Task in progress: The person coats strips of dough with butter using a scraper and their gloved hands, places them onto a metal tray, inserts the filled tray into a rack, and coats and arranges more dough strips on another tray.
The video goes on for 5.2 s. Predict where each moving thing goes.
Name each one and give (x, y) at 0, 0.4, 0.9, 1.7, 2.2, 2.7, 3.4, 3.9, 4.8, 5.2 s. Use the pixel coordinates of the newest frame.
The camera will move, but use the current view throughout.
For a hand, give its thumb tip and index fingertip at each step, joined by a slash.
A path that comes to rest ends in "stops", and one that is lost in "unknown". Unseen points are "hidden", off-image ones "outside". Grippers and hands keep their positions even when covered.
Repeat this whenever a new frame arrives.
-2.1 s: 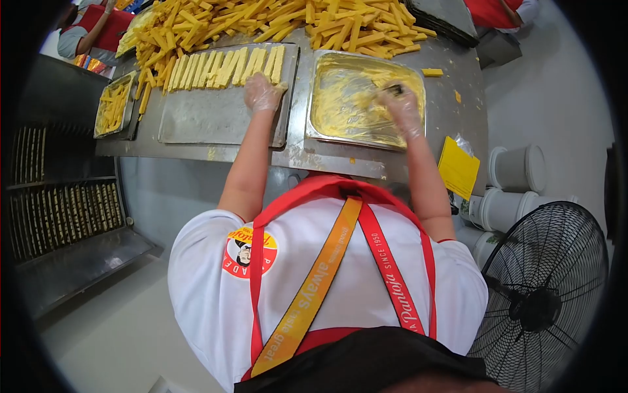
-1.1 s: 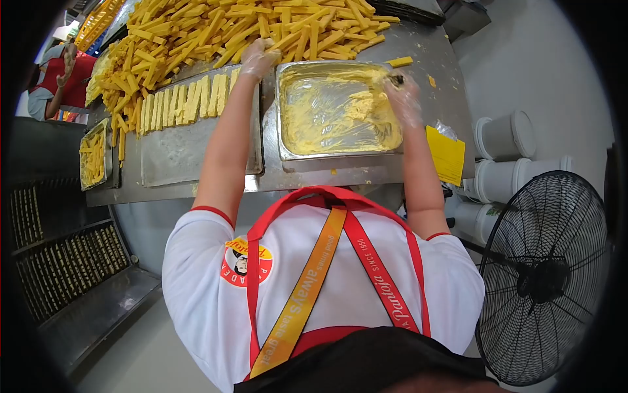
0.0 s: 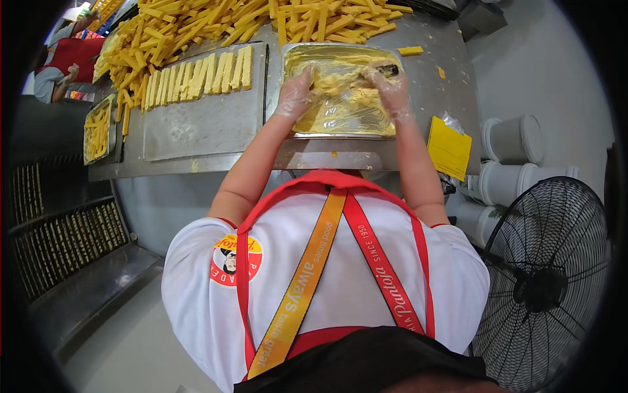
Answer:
black-handled scraper: (387, 71) (386, 71) (391, 55) (389, 66) (362, 80) (373, 70) (294, 69) (296, 65) (381, 78) (395, 98)
yellow dough strip: (331, 81) (331, 84) (335, 87) (276, 69) (255, 65) stops
yellow dough strip: hidden hidden hidden hidden hidden hidden (234, 29) (285, 66) (304, 79) (302, 80)
left hand: (321, 89)/(314, 69) (317, 86)/(310, 78) (315, 92)/(321, 87) (276, 88)/(270, 83) (256, 87)/(245, 85) (216, 56)/(203, 52) (223, 33)/(222, 29) (280, 81)/(276, 76) (288, 93)/(288, 78) (288, 91)/(289, 78)
right hand: (368, 73)/(367, 68) (371, 70)/(370, 66) (372, 61)/(373, 57) (373, 68)/(375, 64) (350, 83)/(353, 77) (361, 71)/(366, 65) (293, 71)/(297, 62) (293, 67)/(296, 57) (373, 83)/(375, 78) (386, 105)/(388, 98)

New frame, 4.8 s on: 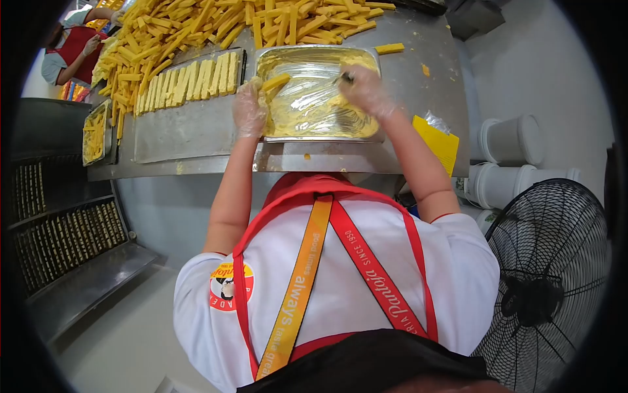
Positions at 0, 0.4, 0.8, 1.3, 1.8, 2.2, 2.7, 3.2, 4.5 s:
black-handled scraper: (346, 78) (361, 97) (352, 102) (335, 125) (346, 87) (349, 80) (346, 79) (345, 81) (379, 67)
yellow dough strip: (273, 84) (273, 84) (278, 87) (285, 88) (296, 94) (294, 90) (289, 93) (133, 141) (136, 141)
left hand: (258, 98)/(257, 84) (259, 96)/(259, 83) (260, 99)/(264, 84) (265, 95)/(268, 80) (277, 98)/(274, 79) (276, 99)/(273, 88) (271, 105)/(269, 98) (134, 151)/(132, 152) (250, 35)/(247, 34)
right hand: (337, 84)/(340, 78) (352, 105)/(354, 98) (355, 99)/(350, 96) (333, 115)/(323, 105) (323, 88)/(326, 81) (326, 82)/(331, 77) (326, 83)/(331, 77) (325, 82)/(333, 72) (361, 64)/(371, 61)

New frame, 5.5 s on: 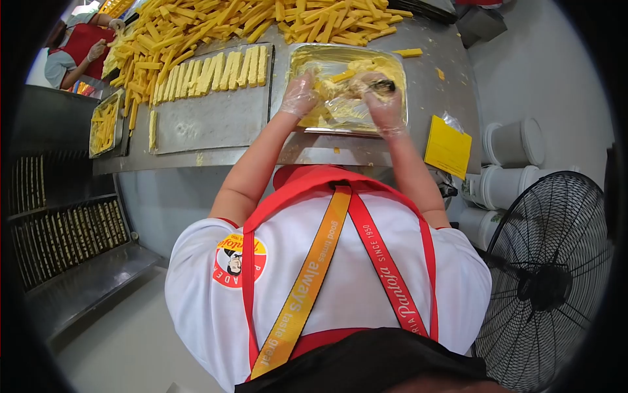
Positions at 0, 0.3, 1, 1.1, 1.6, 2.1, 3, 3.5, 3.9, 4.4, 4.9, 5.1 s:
black-handled scraper: (383, 86) (388, 74) (383, 83) (383, 79) (359, 85) (351, 85) (362, 76) (387, 61) (387, 67) (391, 69) (380, 65) (379, 62)
yellow dough strip: (337, 79) (334, 86) (331, 89) (331, 89) (221, 90) (159, 128) stops
yellow dough strip: hidden hidden hidden hidden hidden hidden hidden (296, 24) (335, 80) (340, 80) (335, 84) (334, 86)
left hand: (314, 88)/(315, 71) (315, 92)/(312, 77) (315, 92)/(310, 90) (317, 94)/(312, 93) (219, 104)/(212, 101) (157, 145)/(154, 145) (302, 30)/(295, 19) (282, 31)/(281, 28) (321, 81)/(318, 73) (320, 89)/(317, 76) (320, 90)/(314, 87) (320, 96)/(313, 90)
right hand: (358, 87)/(360, 79) (370, 77)/(374, 73) (367, 82)/(368, 76) (367, 81)/(368, 75) (342, 91)/(343, 86) (340, 92)/(344, 86) (355, 79)/(361, 74) (381, 63)/(385, 64) (373, 70)/(377, 66) (372, 72)/(375, 66) (364, 73)/(364, 68) (363, 69)/(364, 64)

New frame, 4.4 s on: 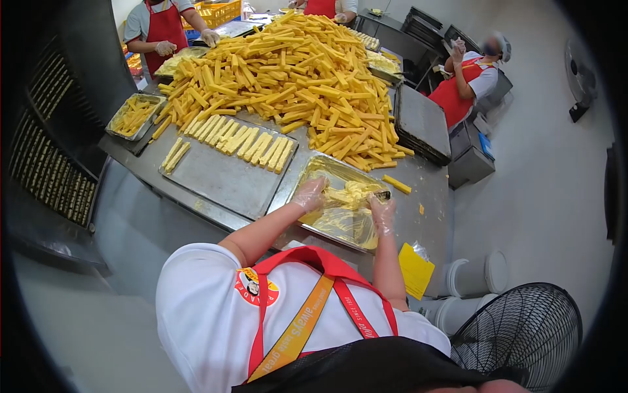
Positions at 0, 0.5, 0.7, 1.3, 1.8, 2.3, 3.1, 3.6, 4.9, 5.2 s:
black-handled scraper: (383, 196) (375, 191) (375, 188) (371, 192) (362, 189) (370, 192) (353, 204) (348, 202) stops
yellow dough strip: (339, 195) (333, 196) (332, 197) (278, 167) (184, 158) stops
yellow dough strip: hidden hidden hidden hidden hidden hidden hidden (263, 91) (318, 181) (317, 180)
left hand: (322, 195)/(324, 184) (322, 196)/(317, 192) (320, 201)/(316, 194) (262, 180)/(261, 172) (175, 170)/(173, 170) (180, 164)/(162, 157) (256, 102)/(260, 97) (255, 102)/(256, 91) (302, 194)/(306, 178) (302, 195)/(304, 179)
right hand: (367, 195)/(371, 191) (361, 193)/(362, 190) (362, 190)/(364, 186) (358, 195)/(362, 190) (350, 192)/(353, 188) (354, 192)/(357, 191) (344, 202)/(348, 200) (341, 200)/(344, 196) (344, 192)/(338, 200) (346, 193)/(339, 198)

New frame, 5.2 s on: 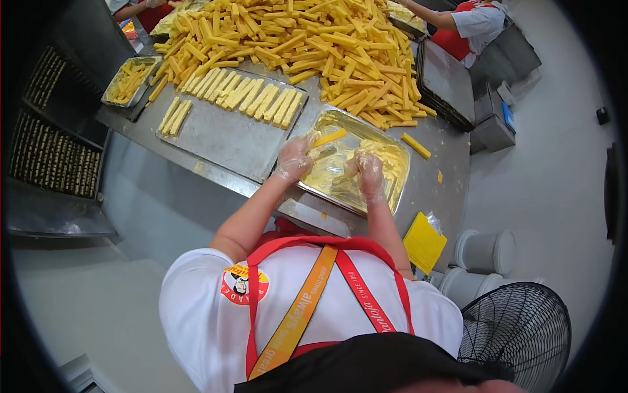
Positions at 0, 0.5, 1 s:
right hand: (360, 157)/(352, 162) (373, 147)/(365, 158) (376, 143)/(369, 152)

